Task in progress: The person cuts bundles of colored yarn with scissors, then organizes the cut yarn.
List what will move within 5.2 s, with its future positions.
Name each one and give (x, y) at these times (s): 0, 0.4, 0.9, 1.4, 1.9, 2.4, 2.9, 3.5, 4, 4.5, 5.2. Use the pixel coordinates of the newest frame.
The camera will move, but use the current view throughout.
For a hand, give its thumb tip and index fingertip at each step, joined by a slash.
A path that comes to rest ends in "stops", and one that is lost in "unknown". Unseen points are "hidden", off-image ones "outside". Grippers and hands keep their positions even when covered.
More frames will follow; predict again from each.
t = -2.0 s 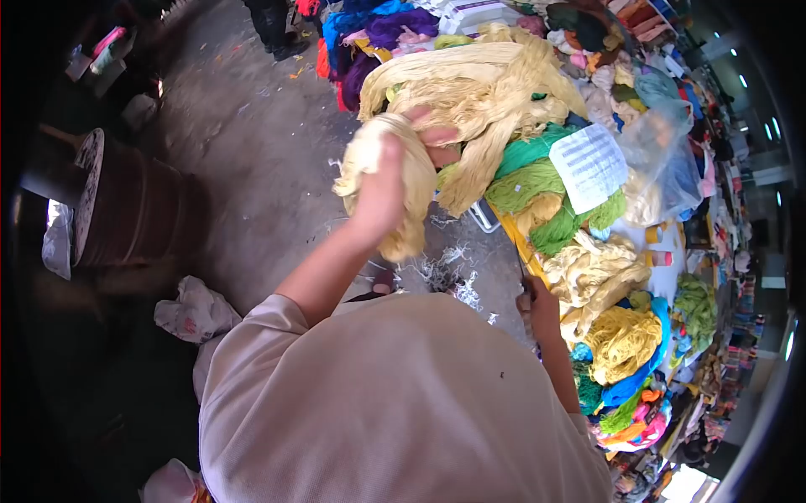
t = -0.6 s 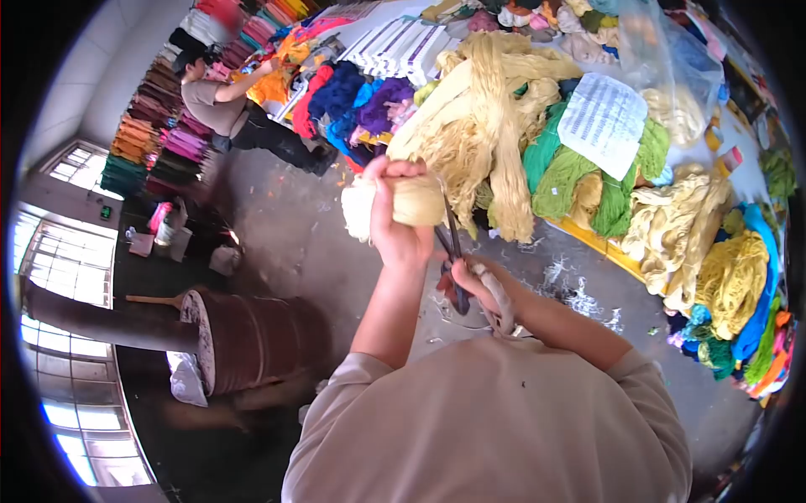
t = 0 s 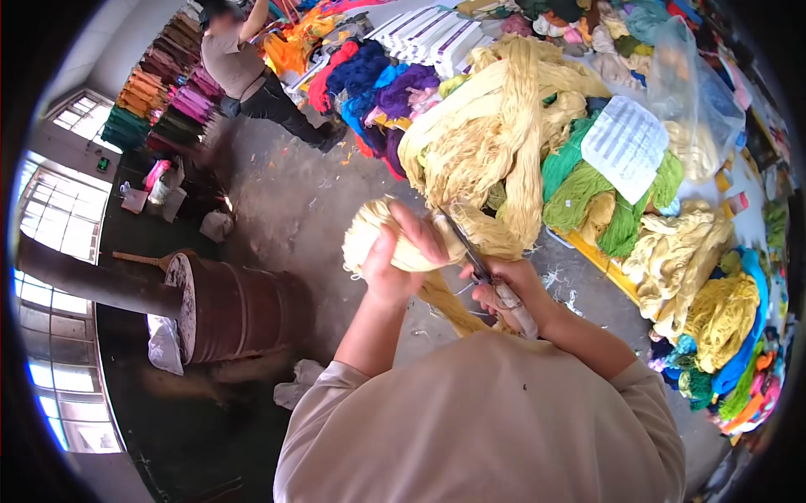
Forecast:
large metal scissors: (477, 262) (481, 271) (481, 277) (476, 274) (479, 290) (491, 288) (488, 294) (474, 260) (611, 307) (651, 326) (697, 288)
pale yellow yarn skein: (401, 239) (438, 256) (429, 258) (422, 258) (420, 240) (434, 263) (436, 271) (470, 299) (337, 218) outside (479, 93)
pale yellow yarn skein: (690, 270) (690, 270) (690, 270) (690, 270) (690, 270) (690, 270) (690, 270) (690, 270) (690, 270) (690, 270) (704, 252)
left hand: (382, 234)/(415, 240) (410, 253)/(446, 265) (417, 249)/(442, 265) (392, 225)/(424, 243) (367, 198)/(401, 210) (472, 264)/(484, 247) (473, 283)/(486, 263) (489, 329)/(502, 315) (292, 172)/(302, 187) outside (643, 81)/(638, 88)
right hand: (468, 291)/(468, 277) (469, 298)/(473, 294) (471, 293)/(478, 302) (477, 291)/(473, 306) (493, 274)/(469, 312) (498, 326)/(497, 321) (500, 318)/(495, 324) (466, 269)/(452, 253) (611, 309)/(611, 304) (652, 332)/(651, 328) (693, 292)/(700, 289)

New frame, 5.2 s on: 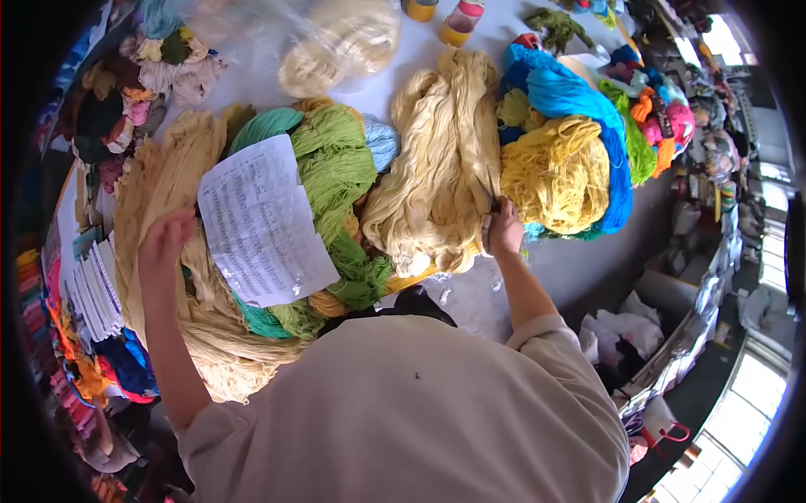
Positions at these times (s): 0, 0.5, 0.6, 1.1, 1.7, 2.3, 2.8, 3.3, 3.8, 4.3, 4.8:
large metal scissors: (495, 205) (740, 103) hidden (736, 300) (357, 421) outside outside (387, 430) outside outside outside
pale yellow yarn skein: (469, 145) (599, 107) (665, 132) (488, 320) (284, 454) (287, 497) (295, 487) (278, 483) (287, 484) (279, 492) (280, 497)
left hand: (172, 221)/(184, 214) (426, 224)/(443, 213) (472, 230)/(492, 231) (425, 463)/(340, 436) outside outside outside outside outside outside outside
right hand: (494, 214)/(500, 199) (695, 136)/(705, 68) unknown

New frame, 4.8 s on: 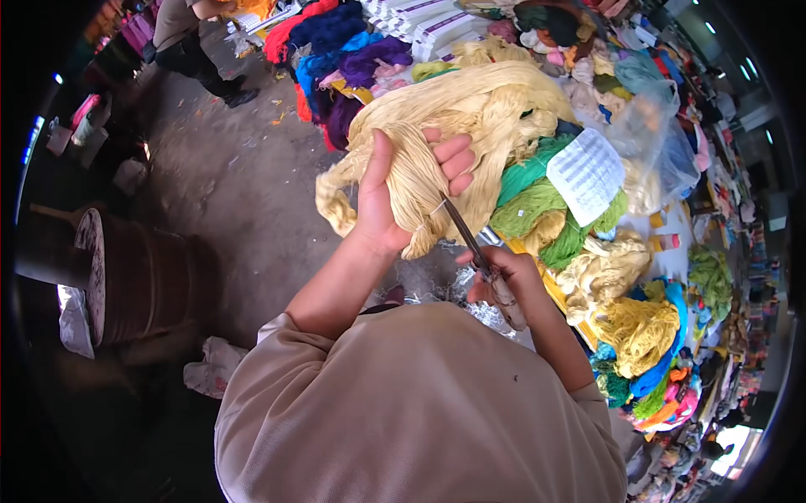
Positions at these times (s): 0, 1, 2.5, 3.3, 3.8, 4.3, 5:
large metal scissors: (474, 248) (462, 206) (537, 251) (571, 243) (468, 261) (458, 254) (517, 235)
pale yellow yarn skein: (413, 182) (409, 194) (415, 207) (442, 200) (408, 175) (402, 173) (432, 201)
left hand: (367, 134)/(438, 125) (349, 122)/(399, 166) (353, 126)/(401, 168) (457, 250)/(476, 148) (336, 131)/(427, 103) (330, 134)/(414, 106) (376, 142)/(468, 151)
right hand: (482, 264)/(462, 260) (446, 222)/(453, 187) (502, 277)/(510, 244) (521, 259)/(557, 205) (478, 271)/(455, 269) (466, 270)/(447, 264) (470, 247)/(490, 203)

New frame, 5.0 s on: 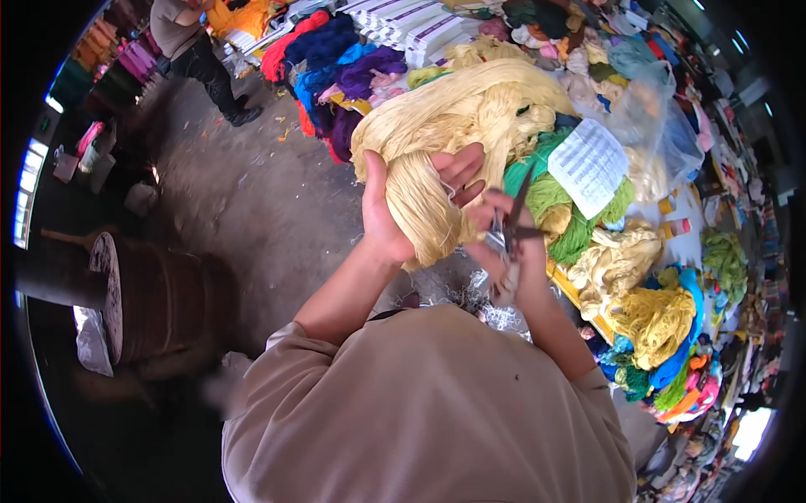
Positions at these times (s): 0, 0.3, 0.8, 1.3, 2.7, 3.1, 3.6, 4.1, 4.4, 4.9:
large metal scissors: (510, 230) (525, 200) (569, 281) (562, 233) (539, 222) (567, 279) (565, 251) (568, 208) (519, 233) (509, 208)
pale yellow yarn skein: (421, 204) (415, 203) (432, 208) (420, 192) (431, 214) (414, 193) (456, 207) (391, 178) (416, 195) (423, 185)
left hand: (364, 152)/(451, 151) (346, 159)/(444, 149) (477, 248)/(499, 181) (356, 230)/(394, 111) (370, 146)/(470, 156) (369, 145)/(455, 149) (521, 265)/(548, 174) (336, 214)/(352, 97) (312, 134)/(349, 95) (366, 129)/(413, 93)
right hand: (465, 246)/(480, 201) (483, 219)/(499, 186) (545, 294)/(563, 263) (508, 257)/(537, 200) (502, 245)/(505, 205) (552, 308)/(549, 284) (519, 263)/(559, 209) (543, 244)/(540, 182) (501, 262)/(506, 213) (468, 216)/(493, 172)

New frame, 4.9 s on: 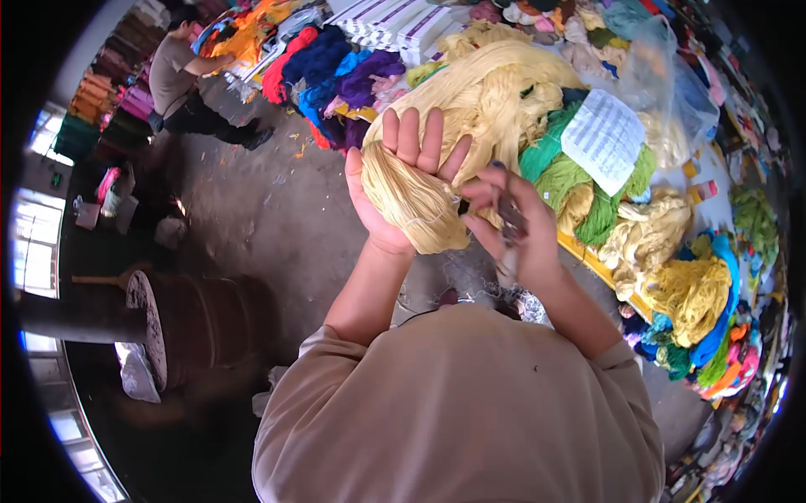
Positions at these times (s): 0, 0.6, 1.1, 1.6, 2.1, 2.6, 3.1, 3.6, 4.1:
large metal scissors: (508, 209) (540, 188) (514, 180) (478, 233) (456, 230) (451, 240) (443, 242) (445, 242) (506, 238)
pale yellow yarn skein: (413, 199) (376, 203) (425, 198) (441, 154) (415, 196) (400, 208) (390, 209) (398, 218) (398, 226)
left hand: (348, 153)/(384, 108) (267, 184)/(347, 109) (373, 153)/(392, 138) (382, 97)/(393, 103) (376, 172)/(396, 197) (402, 210)/(411, 238) (385, 195)/(400, 222) (390, 209)/(406, 229) (369, 184)/(391, 206)
right hand: (467, 222)/(484, 173) (490, 204)/(508, 161) (484, 196)/(499, 158) (498, 240)/(454, 257) (449, 271)/(448, 251) (447, 266)/(439, 271) (446, 272)/(439, 282) (445, 270)/(451, 289) (467, 272)/(471, 229)

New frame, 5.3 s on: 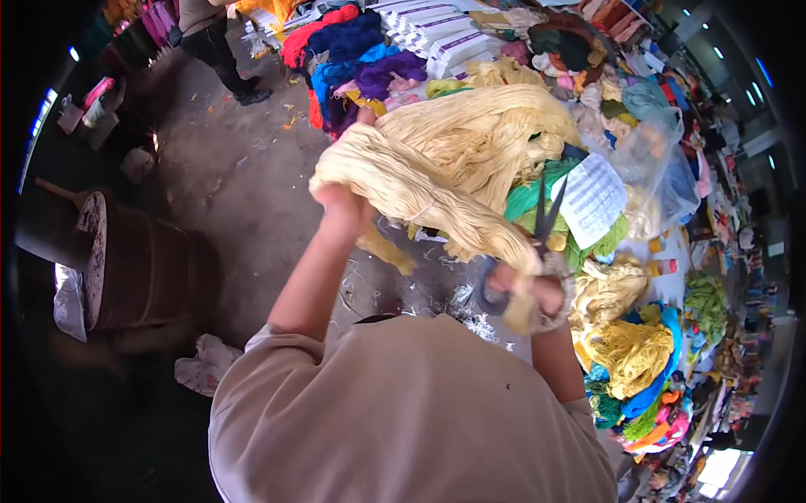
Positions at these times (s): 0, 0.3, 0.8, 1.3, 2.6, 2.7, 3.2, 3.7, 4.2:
large metal scissors: (542, 235) (492, 256) (461, 260) (509, 264) (598, 296) (602, 292) (604, 307) (604, 313) (614, 315)
pale yellow yarn skein: (409, 189) (409, 192) (411, 196) (427, 206) (563, 264) (571, 271) (576, 261) (580, 264) (594, 293)
left hand: (317, 191)/(375, 112) (360, 136)/(431, 111) (365, 137)/(433, 114) (389, 146)/(445, 129) (585, 232)/(578, 208) (603, 242)/(586, 212) (612, 239)/(591, 217) (617, 237)/(592, 202) (621, 309)/(617, 267)
right hand: (526, 287)/(512, 228) (499, 257)/(470, 255) (479, 272)/(453, 274) (469, 284)/(478, 243) (580, 298)/(598, 276) (584, 298)/(602, 275) (586, 327)/(605, 297) (589, 320)/(608, 302) (581, 339)/(614, 296)

